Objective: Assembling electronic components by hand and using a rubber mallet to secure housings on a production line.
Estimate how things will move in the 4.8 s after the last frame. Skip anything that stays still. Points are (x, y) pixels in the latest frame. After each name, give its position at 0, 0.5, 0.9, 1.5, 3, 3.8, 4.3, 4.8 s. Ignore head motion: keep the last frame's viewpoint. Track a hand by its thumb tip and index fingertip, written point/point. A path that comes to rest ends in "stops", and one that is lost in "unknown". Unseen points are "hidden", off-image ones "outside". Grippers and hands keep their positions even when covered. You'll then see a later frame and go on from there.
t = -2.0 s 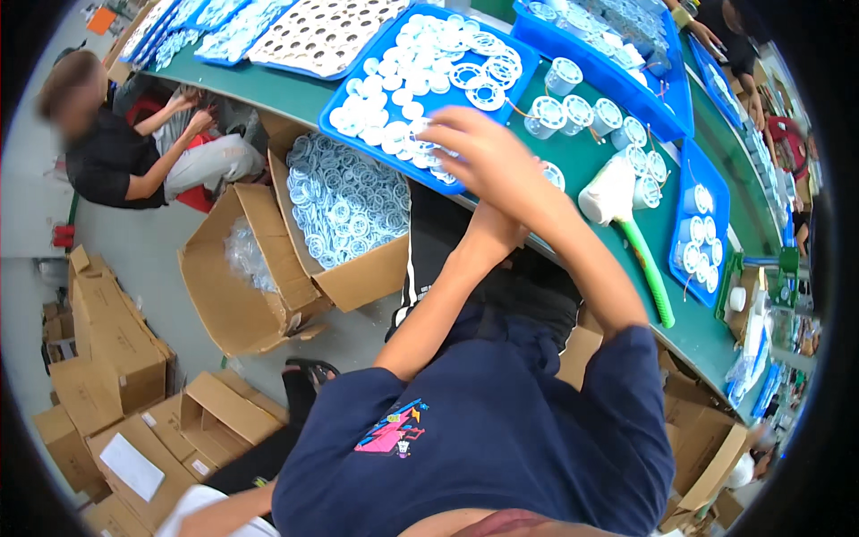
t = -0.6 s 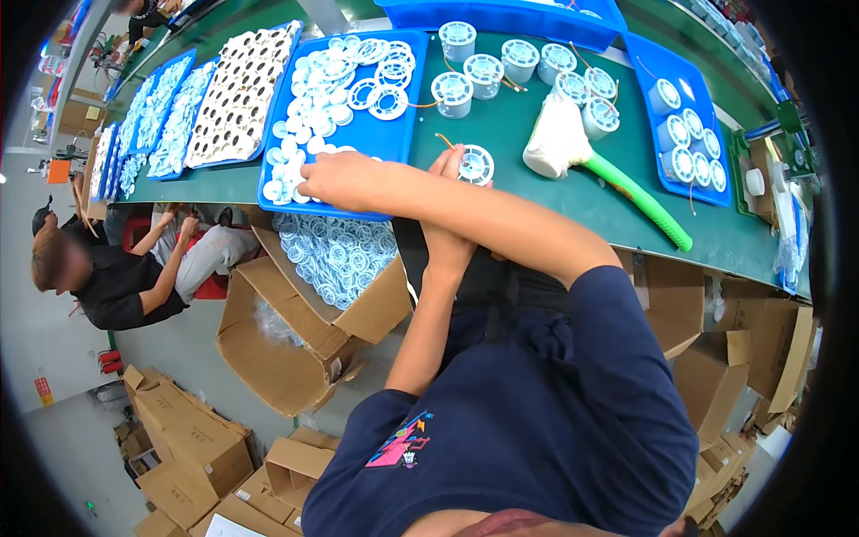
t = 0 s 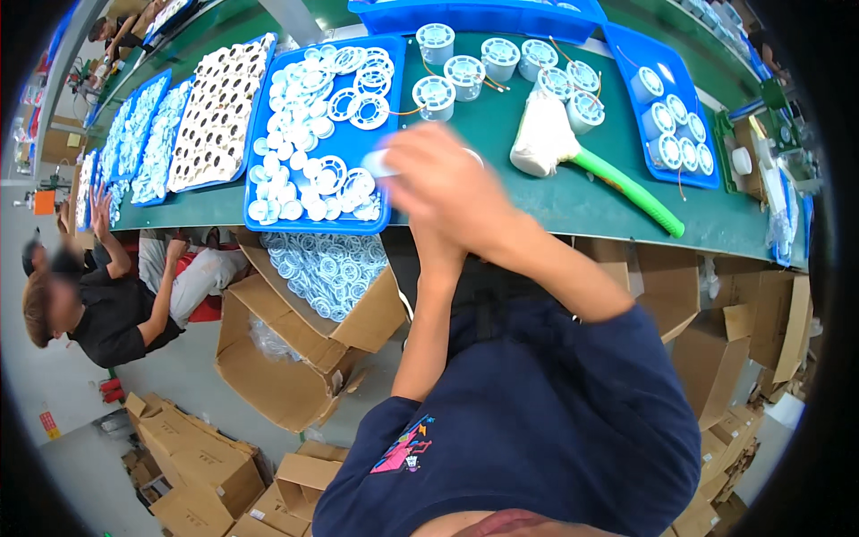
light blue cylindrical housing with wire: (468, 173) (475, 175) (480, 176) (465, 174) (473, 185) (475, 187) (446, 188) (454, 217)
small white plastic disc: (378, 164) (412, 166) (435, 168) (464, 171) (474, 181) (477, 183) (447, 186) (452, 218)
white slotted plastic ring: (369, 110) (369, 110) (365, 119) (557, 205) (472, 181) (477, 183) (449, 185) (455, 213)
left hand: (480, 196)/(443, 163) (488, 197)/(459, 163) (493, 192)/(459, 159) (486, 192)/(447, 162) (490, 202)/(445, 167) (494, 205)/(456, 166) (466, 201)/(426, 161) (481, 231)/(433, 192)
right hand: (392, 187)/(388, 165) (380, 165)/(353, 158) (382, 127)/(373, 107) (550, 228)/(565, 193) (457, 198)/(495, 174) (515, 238)/(522, 220) (469, 239)/(469, 233) (455, 254)/(454, 252)

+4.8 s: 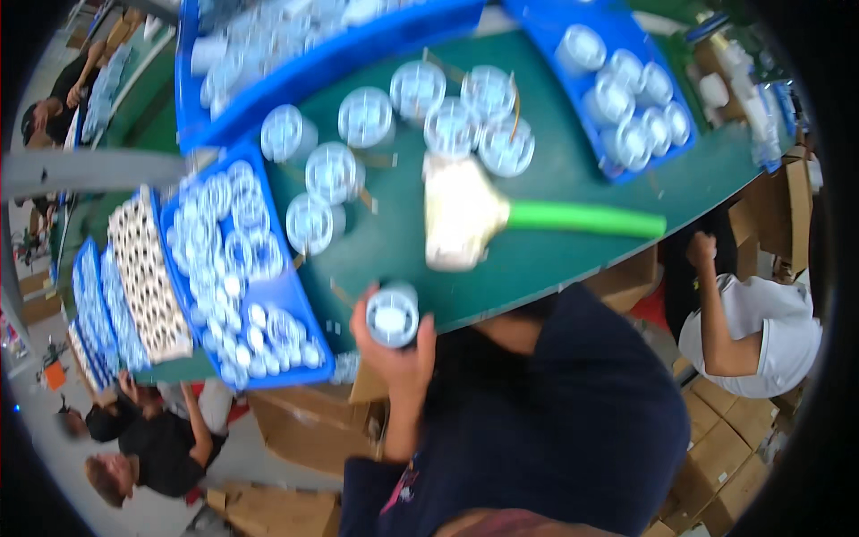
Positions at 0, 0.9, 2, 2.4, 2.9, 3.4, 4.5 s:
light blue cylindrical housing with wire: (393, 315) (388, 345) (389, 341) (385, 345) (381, 349) (383, 347) (389, 342)
mallet with green handle and white wrapped head: (513, 215) (513, 215) (513, 215) (520, 202) (524, 270) (513, 275) (460, 210)
small white plastic disc: (392, 317) (401, 292) (400, 294) (395, 295) (396, 293) (398, 289) (397, 281)
white slotted plastic ring: (392, 317) (401, 292) (400, 294) (395, 295) (396, 293) (398, 289) (397, 281)
left hand: (427, 317)/(363, 297) (426, 289)/(362, 277) (436, 298)/(369, 280) (427, 303)/(365, 277) (417, 311)/(361, 280) (420, 306)/(368, 274) (418, 306)/(369, 258)
right hand: (425, 284)/(423, 279) (402, 330)/(397, 284) (495, 245)/(500, 213) (519, 209)/(526, 182) (523, 278)/(536, 277) (511, 278)/(530, 276) (454, 241)/(471, 207)

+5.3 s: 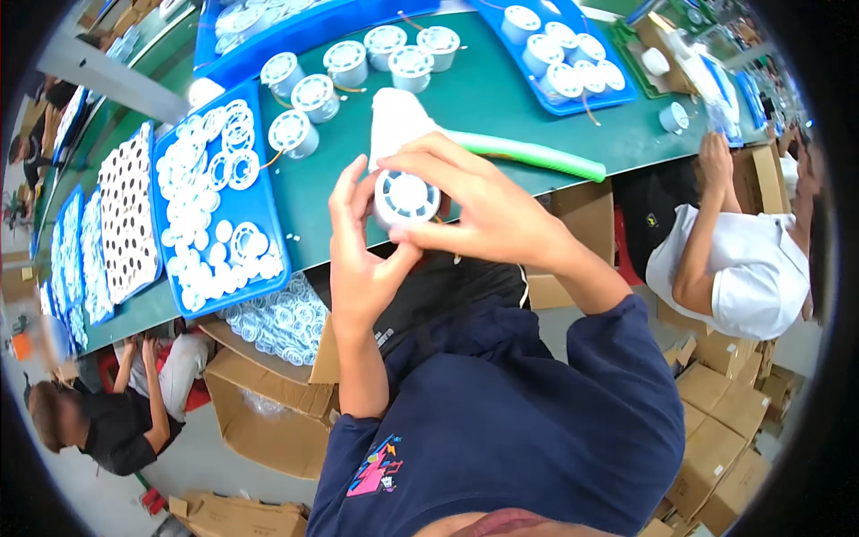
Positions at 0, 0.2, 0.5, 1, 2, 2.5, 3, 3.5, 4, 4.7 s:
light blue cylindrical housing with wire: (407, 199) (471, 94) (563, 6) (518, 21) stops
light blue cylindrical housing with wire: (293, 134) (293, 134) (293, 134) (321, 141) (343, 193) (343, 206) (340, 203) (333, 198) (345, 198) (350, 188)
small white plastic disc: hidden hidden hidden hidden hidden hidden (210, 166) (337, 188) (347, 182) (360, 175)
white slotted plastic ring: hidden hidden hidden hidden (216, 173) (216, 173) (216, 173) (216, 173) (216, 173) (233, 144)
left hand: (425, 229)/(358, 158) (410, 196)/(343, 145) (351, 163)/(295, 150) (353, 148)/(305, 126) (375, 198)/(325, 172) (376, 196)/(325, 175) (373, 195)/(326, 179) (374, 196)/(325, 176) (377, 194)/(329, 183) (383, 190)/(332, 173)
right hand: (406, 234)/(388, 164) (469, 106)/(477, 62) (550, 3)/outside (426, 52)/(422, 28) (353, 160)/(345, 151) (231, 200)/(216, 197) (230, 187)/(220, 183) (350, 203)/(350, 188) (271, 177)/(261, 162) (247, 145)/(239, 133)

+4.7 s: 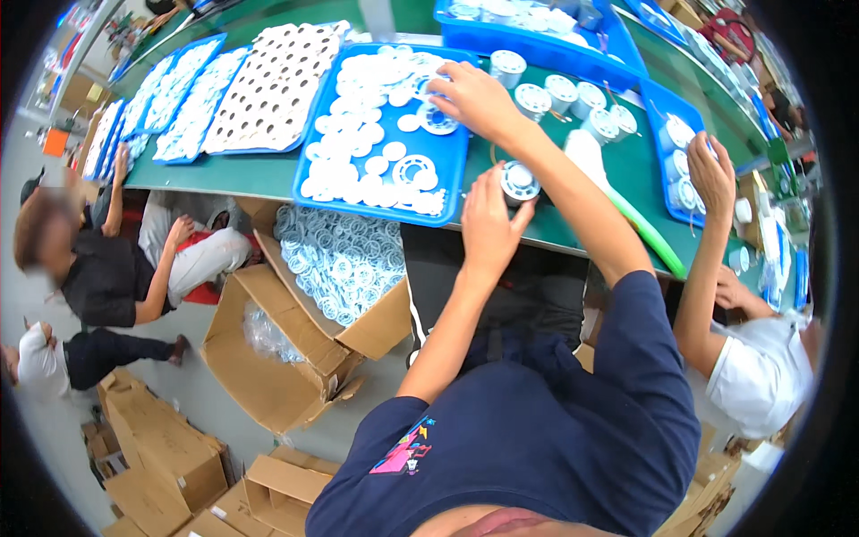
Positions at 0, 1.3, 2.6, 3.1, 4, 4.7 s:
mallet with green handle and white wrapped head: (608, 192) (608, 192) (612, 188) (602, 185) (589, 170) (577, 141)
white slotted plastic ring: (434, 91) (515, 190) (516, 189) (520, 190) (512, 189) (522, 187)
left hand: (530, 201)/(501, 164) (512, 215)/(490, 179) (529, 211)/(497, 172) (517, 210)/(495, 170) (510, 206)/(481, 161) (522, 208)/(488, 160)
right hand: (433, 101)/(431, 88) (508, 212)/(518, 172) (608, 192)/(619, 178) (607, 179)/(599, 192) (584, 171)/(584, 176) (578, 137)/(574, 143)

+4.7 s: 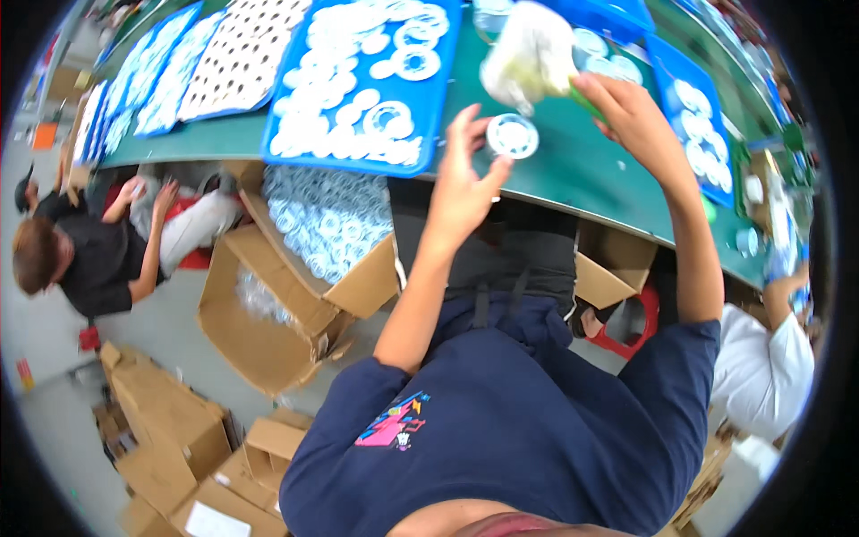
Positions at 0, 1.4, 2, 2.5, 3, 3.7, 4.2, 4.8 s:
light blue cylindrical housing with wire: (510, 138) (506, 126) (506, 126) (506, 126) (504, 122) (489, 118) (615, 147) (623, 145)
mallet with green handle and white wrapped head: (574, 89) (605, 157) stops
small white plastic disc: (511, 136) (511, 122) (511, 122) (511, 122) (511, 117) (496, 114) (624, 148) hidden
white slotted plastic ring: (511, 136) (511, 122) (511, 122) (511, 122) (511, 117) (496, 114) (624, 148) hidden
left hand: (512, 160)/(474, 107) (454, 177)/(442, 154) (445, 175)/(419, 140) (465, 190)/(443, 153) (504, 152)/(465, 107) (494, 135)/(465, 93) (596, 175)/(606, 106) (625, 148)/(600, 103)
right hand: (575, 83)/(572, 92) (604, 171)/(617, 158) (619, 199)/(633, 192) (618, 195)/(634, 186) (615, 186)/(632, 179) (611, 183)/(630, 173) (603, 184)/(622, 173) (610, 177)/(629, 162)

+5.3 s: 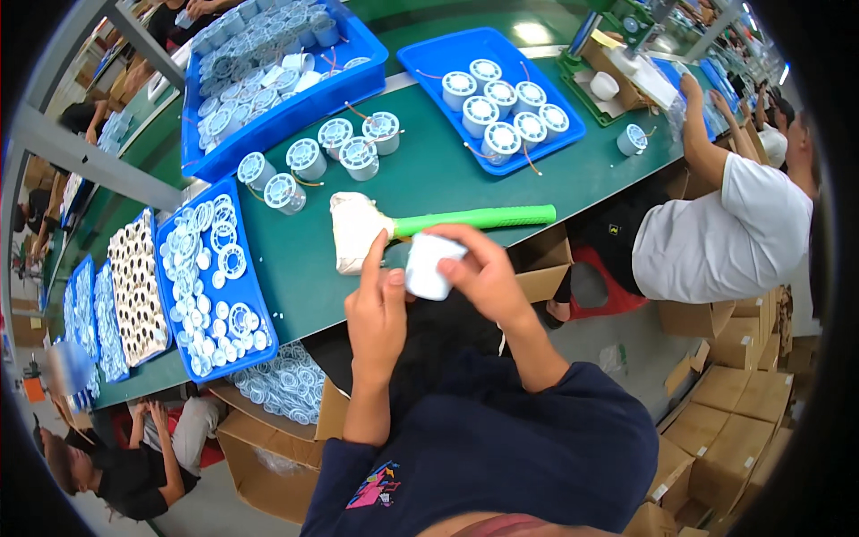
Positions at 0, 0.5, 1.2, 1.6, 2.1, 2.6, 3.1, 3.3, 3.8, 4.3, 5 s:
light blue cylindrical housing with wire: (434, 266) (534, 187) (568, 113) stops
light blue cylindrical housing with wire: (285, 193) (285, 193) (285, 193) (285, 193) (299, 234) (310, 257) (314, 262) (322, 255) (321, 254) (322, 253) (330, 273)
small white plastic disc: hidden hidden hidden hidden hidden (213, 298) (349, 225) (341, 241) (324, 247) (322, 250) hidden
left hand: (397, 268)/(382, 237) (309, 275)/(303, 262) (317, 278)/(309, 266) (320, 239)/(274, 223) (332, 227)/(277, 207) (342, 264)/(282, 250) (339, 269)/(310, 242) (347, 272)/(317, 238) (348, 268)/(310, 231) (348, 266)/(306, 238) (356, 262)/(315, 238)
right hand: (441, 254)/(431, 228) (564, 174)/(529, 168) (561, 126)/(570, 101) (508, 184)/(508, 164) (327, 284)/(307, 277) (236, 305)/(223, 301) (351, 226)/(340, 217) (350, 236)/(337, 229) (327, 243)/(320, 234) (328, 254)/(324, 241) (266, 264)/(254, 246)

